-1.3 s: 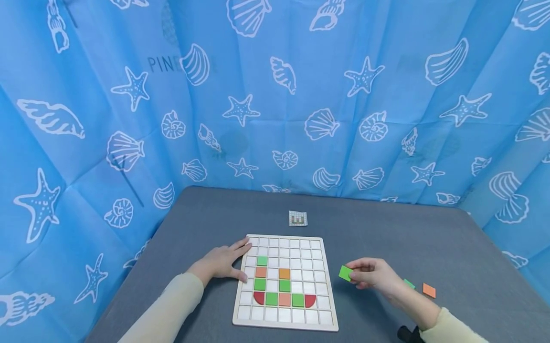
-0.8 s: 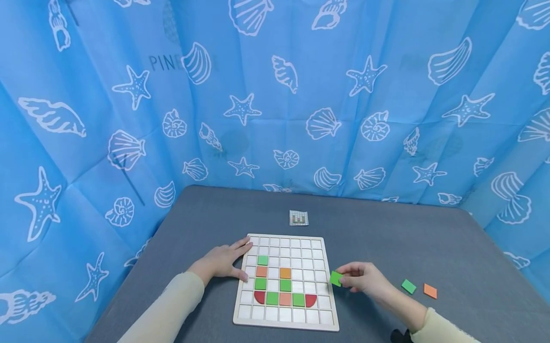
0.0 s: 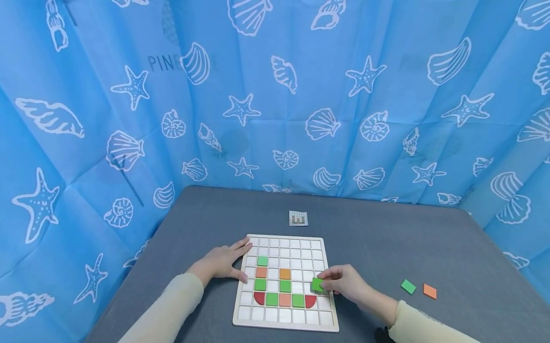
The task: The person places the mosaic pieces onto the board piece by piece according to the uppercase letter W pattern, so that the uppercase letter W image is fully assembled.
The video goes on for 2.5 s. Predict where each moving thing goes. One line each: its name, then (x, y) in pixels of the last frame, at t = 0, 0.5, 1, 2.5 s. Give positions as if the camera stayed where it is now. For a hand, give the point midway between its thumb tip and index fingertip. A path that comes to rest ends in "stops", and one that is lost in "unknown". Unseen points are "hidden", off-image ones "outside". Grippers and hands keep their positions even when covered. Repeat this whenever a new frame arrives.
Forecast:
right hand: (324, 283) (317, 284) (316, 287) (389, 253)

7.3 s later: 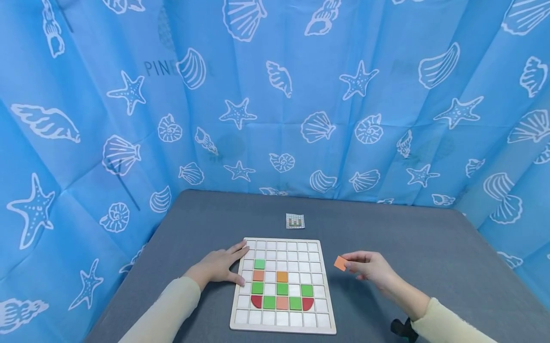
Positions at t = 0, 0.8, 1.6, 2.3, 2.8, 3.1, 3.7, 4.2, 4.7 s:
orange square mosaic tile: (341, 263) (324, 268) (310, 273) (307, 277) stops
right hand: (348, 262) (331, 266) (316, 270) (314, 274) (313, 274) (314, 273) (341, 266) (374, 255) (398, 260)

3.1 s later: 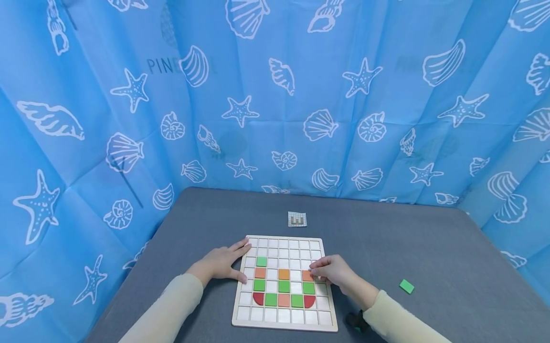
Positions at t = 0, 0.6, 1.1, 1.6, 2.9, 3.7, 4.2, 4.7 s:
light green square mosaic tile: (407, 286) (407, 286) (407, 286) (407, 286) (406, 286) (398, 276) (392, 269) (376, 258)
right hand: (316, 272) (343, 264) (376, 253) (400, 259) (410, 285) unknown

